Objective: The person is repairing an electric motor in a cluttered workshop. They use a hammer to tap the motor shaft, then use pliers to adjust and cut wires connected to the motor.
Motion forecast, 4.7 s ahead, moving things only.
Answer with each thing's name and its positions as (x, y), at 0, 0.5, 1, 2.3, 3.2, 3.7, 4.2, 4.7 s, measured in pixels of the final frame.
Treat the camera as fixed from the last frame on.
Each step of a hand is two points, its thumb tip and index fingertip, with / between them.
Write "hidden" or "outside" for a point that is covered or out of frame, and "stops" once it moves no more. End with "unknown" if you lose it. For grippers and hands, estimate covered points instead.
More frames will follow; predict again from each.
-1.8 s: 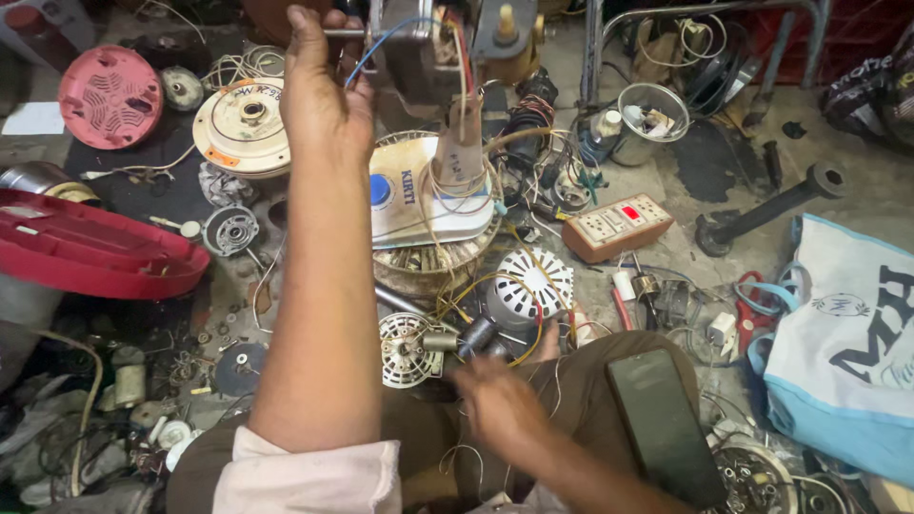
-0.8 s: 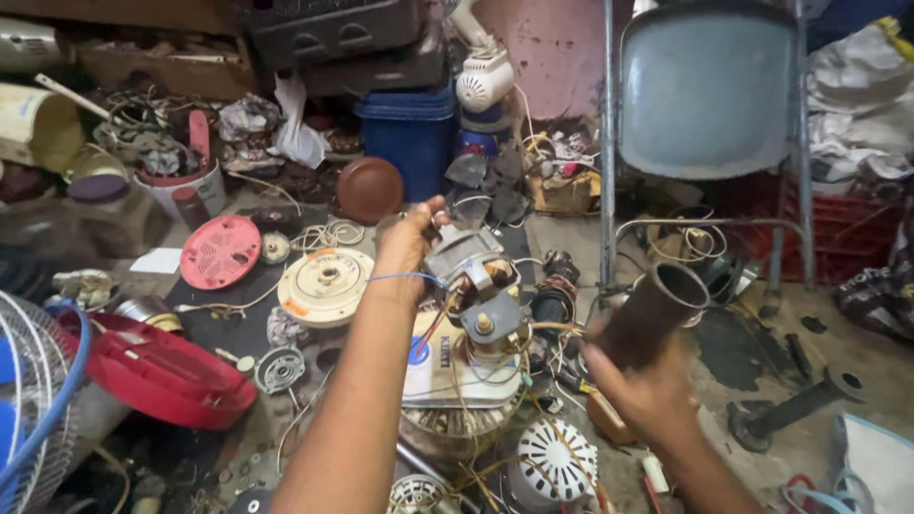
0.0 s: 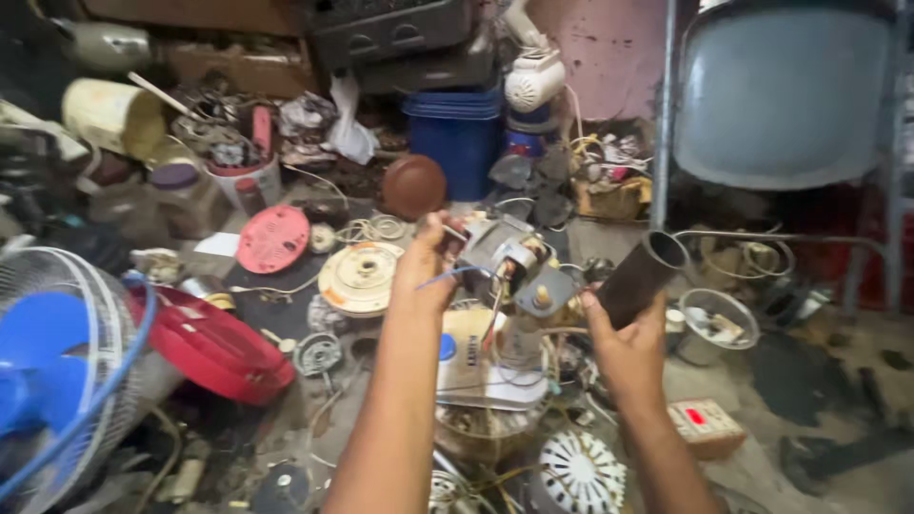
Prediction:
electric fan motor with shaft: (503, 257) (506, 247) (503, 244) (488, 234) (491, 245) (507, 248) (490, 303) (501, 336)
short dark metal pipe: (637, 281) (571, 356) (604, 348) (573, 313) (650, 326) (539, 389) (629, 332) (495, 510)
left hand: (430, 218)/(444, 218) (410, 243)/(427, 240) (404, 249)/(425, 242) (401, 250)/(410, 239) (409, 242)/(414, 251) (428, 256)/(429, 253) (425, 224)/(437, 219) (555, 261)/(506, 239)
right hand: (588, 292)/(618, 269) (530, 363)/(555, 350) (537, 341)/(558, 333) (587, 299)/(557, 297) (657, 321)/(649, 306) (518, 400)/(557, 365) (592, 352)/(617, 349) (528, 474)/(536, 463)

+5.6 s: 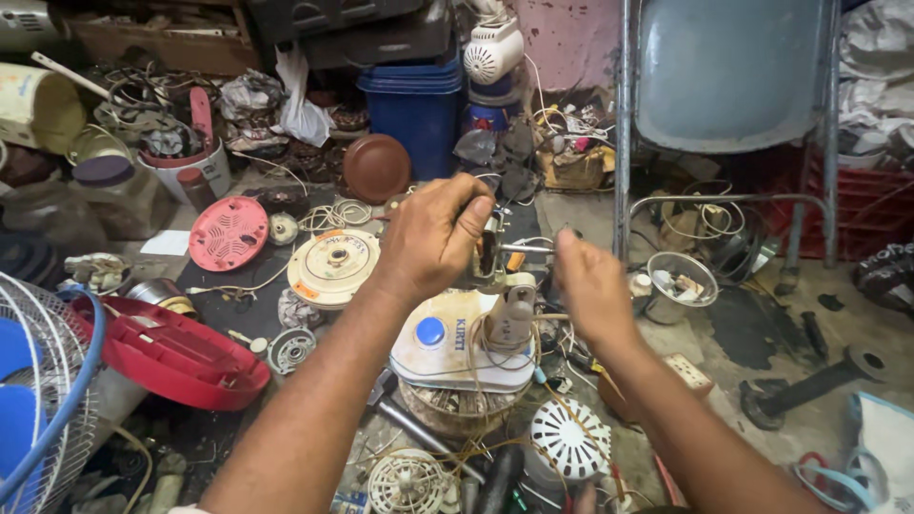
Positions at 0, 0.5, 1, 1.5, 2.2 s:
right hand: (563, 240)/(567, 274) (556, 244)/(558, 270) (558, 258)/(551, 247) (572, 236)/(575, 259) (555, 227)/(550, 268)

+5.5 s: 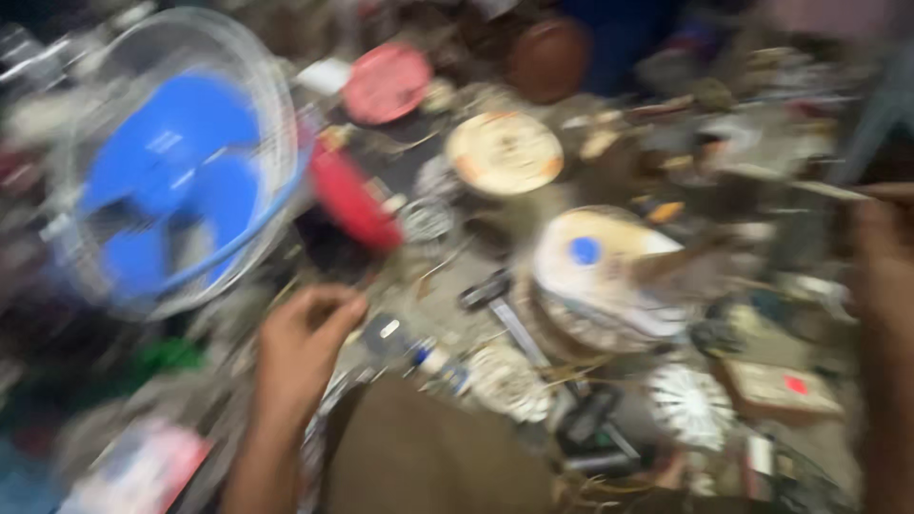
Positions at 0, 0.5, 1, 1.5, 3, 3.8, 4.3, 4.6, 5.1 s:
electric fan motor with shaft: (721, 171) (745, 160) (740, 164) (735, 169) (722, 170) stops
short dark metal pipe: (583, 418) (583, 418) (583, 418) (583, 418) outside outside outside outside outside
left hand: (353, 311)/(352, 307) (716, 325)/(709, 309) (788, 139)/(786, 97) (780, 151)/(773, 114) (780, 180)/(781, 145) (781, 182)/(784, 145) (783, 182)/(787, 146) (782, 183)/(784, 141) (781, 186)/(783, 135)
right hand: (876, 206)/(870, 212) (730, 322)/(711, 313) (825, 171)/(818, 168) (801, 188)/(810, 179) outside (881, 187)/outside (886, 187)/(913, 102) (892, 193)/outside (892, 188)/outside

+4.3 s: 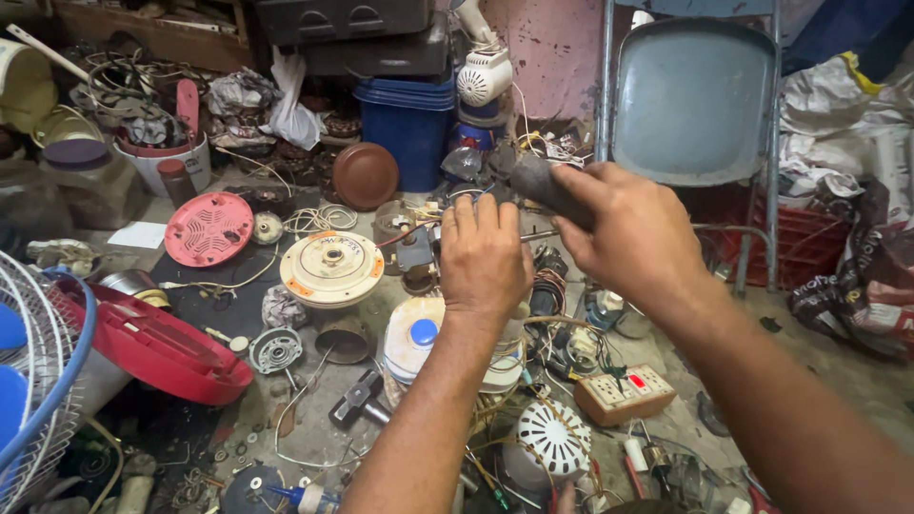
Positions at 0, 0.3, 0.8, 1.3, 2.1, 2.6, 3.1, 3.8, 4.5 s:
short dark metal pipe: (557, 193) (565, 215) (574, 199) (569, 217) (576, 209) (574, 208) (568, 199) hidden hidden
left hand: (519, 242)/(506, 219) (520, 243)/(504, 215) (521, 244)/(501, 212) (520, 246)/(502, 214) (520, 246)/(502, 215) (519, 242)/(501, 212) (520, 244)/(501, 211) (535, 263)/(502, 205) (511, 197)/(483, 200)
right hand: (562, 234)/(552, 178) (568, 237)/(560, 184) (565, 234)/(563, 178) (571, 239)/(566, 187) (574, 244)/(573, 190) (573, 247)/(565, 193) (568, 243)/(571, 190) (527, 448)/(540, 437) (582, 217)/(571, 254)

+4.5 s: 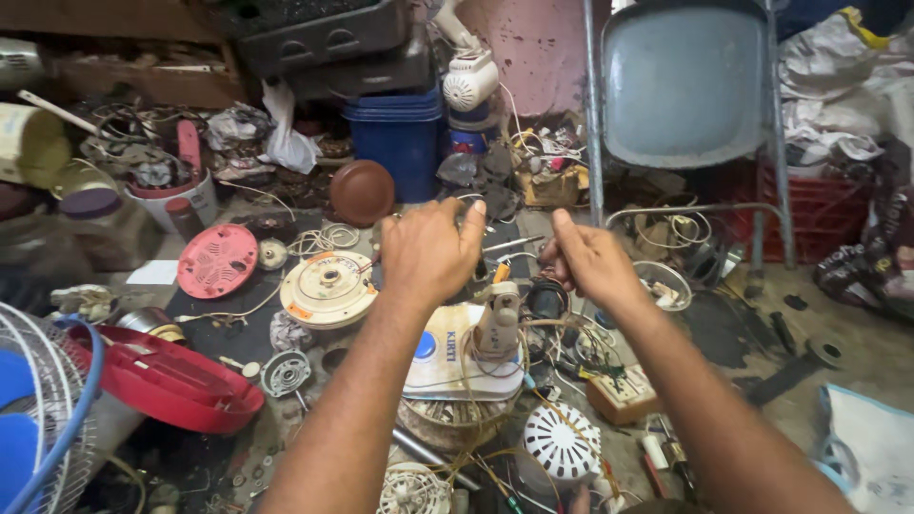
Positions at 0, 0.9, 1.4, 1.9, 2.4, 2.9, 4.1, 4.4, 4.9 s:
short dark metal pipe: hidden hidden hidden (528, 362) (522, 335) (545, 375) (558, 339) (558, 343) (485, 486)
left hand: (482, 206)/(459, 211) (479, 205)/(464, 210) (476, 205)/(464, 208) (472, 207)/(455, 218) (487, 203)/(462, 194) (508, 240)/(499, 227) (517, 255)/(518, 250) (505, 267)/(514, 257) (485, 184)/(455, 199)
right hand: (561, 217)/(556, 255) (535, 229)/(536, 244) (447, 513)/(486, 465) (541, 365)/(546, 331) (513, 335)/(546, 300) (545, 370)/(557, 347) (571, 336)/(553, 331) (570, 340)/(556, 333) (497, 458)/(521, 438)

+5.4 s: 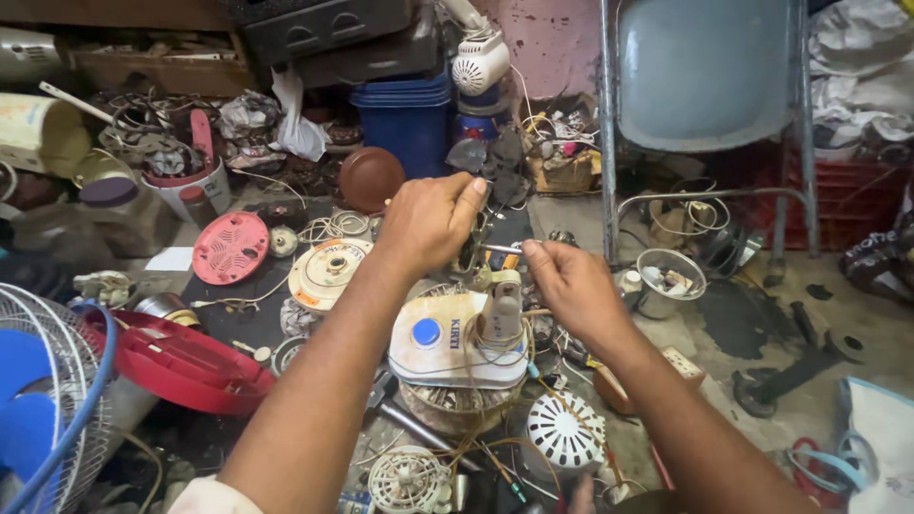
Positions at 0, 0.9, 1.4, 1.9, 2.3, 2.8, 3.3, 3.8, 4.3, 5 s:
left hand: (481, 180)/(468, 201) (477, 182)/(471, 199) (472, 184)/(476, 186) (474, 185)/(477, 182) (473, 196)/(481, 177) (470, 197)/(478, 180) (464, 193)/(474, 179) (384, 175)/(396, 145) (387, 257)/(373, 227) (387, 256)/(376, 227)
right hand: (532, 250)/(539, 274) (555, 234)/(546, 275) (533, 252)/(538, 278) (542, 229)/(551, 287) (543, 251)/(543, 280) (539, 240)/(546, 268) (531, 255)/(536, 253) (559, 227)/(552, 278) (543, 249)/(540, 239) (553, 231)/(547, 266)

